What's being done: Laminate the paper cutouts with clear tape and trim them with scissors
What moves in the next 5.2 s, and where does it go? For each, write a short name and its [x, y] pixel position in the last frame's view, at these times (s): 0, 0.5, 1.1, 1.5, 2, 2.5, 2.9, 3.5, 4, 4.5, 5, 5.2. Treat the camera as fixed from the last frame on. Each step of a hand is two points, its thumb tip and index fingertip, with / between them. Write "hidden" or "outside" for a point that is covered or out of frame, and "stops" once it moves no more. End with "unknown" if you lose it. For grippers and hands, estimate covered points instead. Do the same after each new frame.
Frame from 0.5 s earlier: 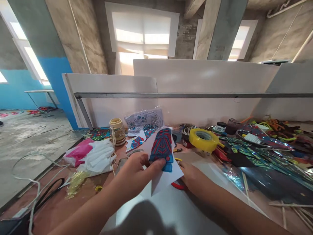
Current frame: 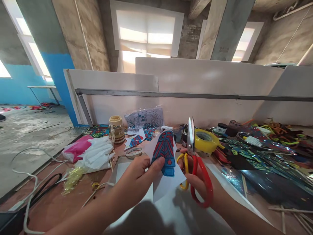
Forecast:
blue and red patterned paper cutout: [165, 157] [179, 180] [161, 161] [164, 167] stops
scissors with red and yellow handles: [193, 163] [204, 174] [187, 182] [192, 194] [191, 193] [191, 193] [192, 196] stops
left hand: [164, 158]/[153, 179] [182, 182]/[173, 196] [165, 161]/[162, 170] [169, 166]/[167, 181] [169, 167]/[165, 183] [169, 168]/[169, 180] [162, 161]/[160, 176] [163, 161]/[160, 177] [163, 162]/[160, 178] [164, 161]/[161, 177] [164, 161]/[164, 176] [160, 158]/[161, 176]
right hand: [181, 172]/[177, 161] [183, 178]/[181, 162] [192, 192]/[169, 185] [195, 202]/[165, 190] [193, 202]/[170, 196] [191, 203]/[173, 197] [192, 203]/[170, 194] [190, 205]/[170, 195] [187, 203]/[171, 196] [186, 203]/[170, 196] [183, 206]/[169, 195] [182, 206]/[170, 196]

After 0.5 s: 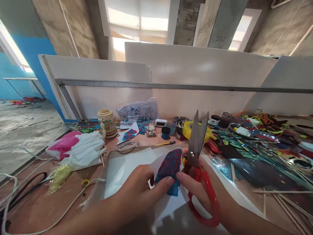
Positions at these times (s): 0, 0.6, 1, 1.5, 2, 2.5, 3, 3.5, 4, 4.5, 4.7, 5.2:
blue and red patterned paper cutout: [170, 173] [151, 155] [154, 161] [155, 161] [155, 160] [155, 159] [156, 160] [157, 160] [157, 160] [156, 161] [156, 160] [161, 168]
scissors with red and yellow handles: [195, 166] [178, 175] [182, 187] [181, 186] [182, 186] [183, 188] [184, 189] [184, 189] [185, 189] [185, 189] [184, 189] [191, 197]
left hand: [173, 175]/[164, 189] [155, 155]/[152, 164] [159, 160]/[157, 176] [159, 161]/[154, 177] [159, 162]/[159, 175] [152, 155]/[150, 170] [153, 155]/[149, 171] [153, 156]/[149, 173] [154, 155]/[151, 171] [154, 155]/[154, 171] [150, 152]/[150, 171] [155, 158]/[153, 177]
right hand: [173, 171]/[173, 155] [182, 186]/[160, 178] [184, 197]/[155, 184] [182, 196]/[161, 189] [181, 197]/[164, 190] [182, 197]/[161, 187] [179, 199]/[161, 187] [177, 197]/[162, 189] [176, 197]/[161, 189] [173, 200]/[160, 188] [172, 200]/[161, 189] [167, 184]/[159, 180]

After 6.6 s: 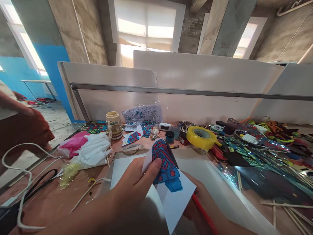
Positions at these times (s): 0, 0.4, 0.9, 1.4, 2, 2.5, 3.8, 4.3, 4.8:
blue and red patterned paper cutout: [167, 170] [167, 171] [167, 171] [169, 178] [165, 174] [163, 180] [162, 177] [164, 179] [164, 179]
scissors with red and yellow handles: [196, 200] [196, 200] [195, 202] [191, 195] [186, 188] [183, 187] stops
left hand: [162, 160]/[158, 180] [162, 159]/[161, 180] [163, 159]/[161, 181] [167, 164]/[167, 183] [165, 160]/[162, 180] [164, 159]/[157, 178] [162, 158]/[157, 176] [164, 161]/[158, 179] [165, 161]/[158, 180]

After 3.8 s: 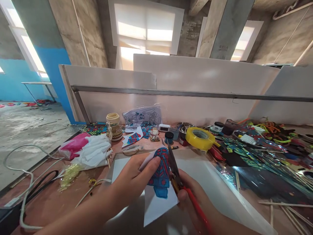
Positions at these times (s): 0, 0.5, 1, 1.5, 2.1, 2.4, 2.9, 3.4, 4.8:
blue and red patterned paper cutout: [161, 176] [163, 178] [164, 178] [157, 178] [151, 179] [147, 177] [143, 175] [140, 172] hidden
left hand: [162, 157]/[156, 175] [163, 160]/[157, 178] [164, 160]/[157, 179] [163, 157]/[157, 177] [160, 156]/[149, 174] [158, 154]/[148, 169] [154, 153]/[154, 161] [151, 146]/[151, 159] unknown
right hand: [180, 191]/[165, 183] [180, 192]/[165, 187] [179, 191]/[164, 186] [179, 193]/[167, 184] [178, 196]/[167, 186] [178, 196]/[168, 187] [177, 196]/[167, 187] [171, 196]/[167, 190] [187, 196]/[164, 186]

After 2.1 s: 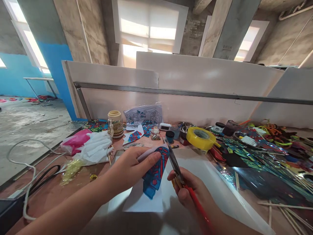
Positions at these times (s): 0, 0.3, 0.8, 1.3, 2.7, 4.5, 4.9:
blue and red patterned paper cutout: [153, 176] [149, 174] [145, 172] [142, 169] hidden hidden [145, 156]
left hand: [162, 154]/[151, 171] [160, 152]/[150, 167] [157, 151]/[156, 158] [153, 144]/[152, 157] unknown
right hand: [180, 193]/[168, 184] [180, 194]/[169, 185] [179, 194]/[168, 185] [172, 193]/[168, 187] [189, 193]/[165, 183] [185, 195]/[167, 186] [184, 194]/[168, 186]

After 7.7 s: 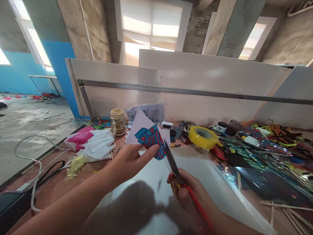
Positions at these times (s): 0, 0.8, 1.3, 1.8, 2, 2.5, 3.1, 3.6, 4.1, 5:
blue and red patterned paper cutout: [150, 138] [149, 138] [148, 137] [153, 143] [154, 143] [154, 143] [153, 143] [153, 143] [153, 144] [160, 152]
left hand: [157, 146]/[158, 153] [157, 147]/[154, 156] [155, 144]/[155, 154] [158, 146]/[160, 156] [158, 146]/[160, 154] [158, 146]/[160, 153] [159, 146]/[160, 155] [159, 147]/[161, 156] [159, 146]/[160, 158] [158, 146]/[155, 158]
right hand: [180, 189]/[168, 184] [178, 191]/[169, 186] [175, 193]/[168, 186] [182, 189]/[169, 185] [184, 190]/[168, 186] [180, 191]/[168, 186] [176, 193]/[167, 186] [175, 191]/[167, 185] [176, 188]/[166, 184] [183, 187]/[167, 184]

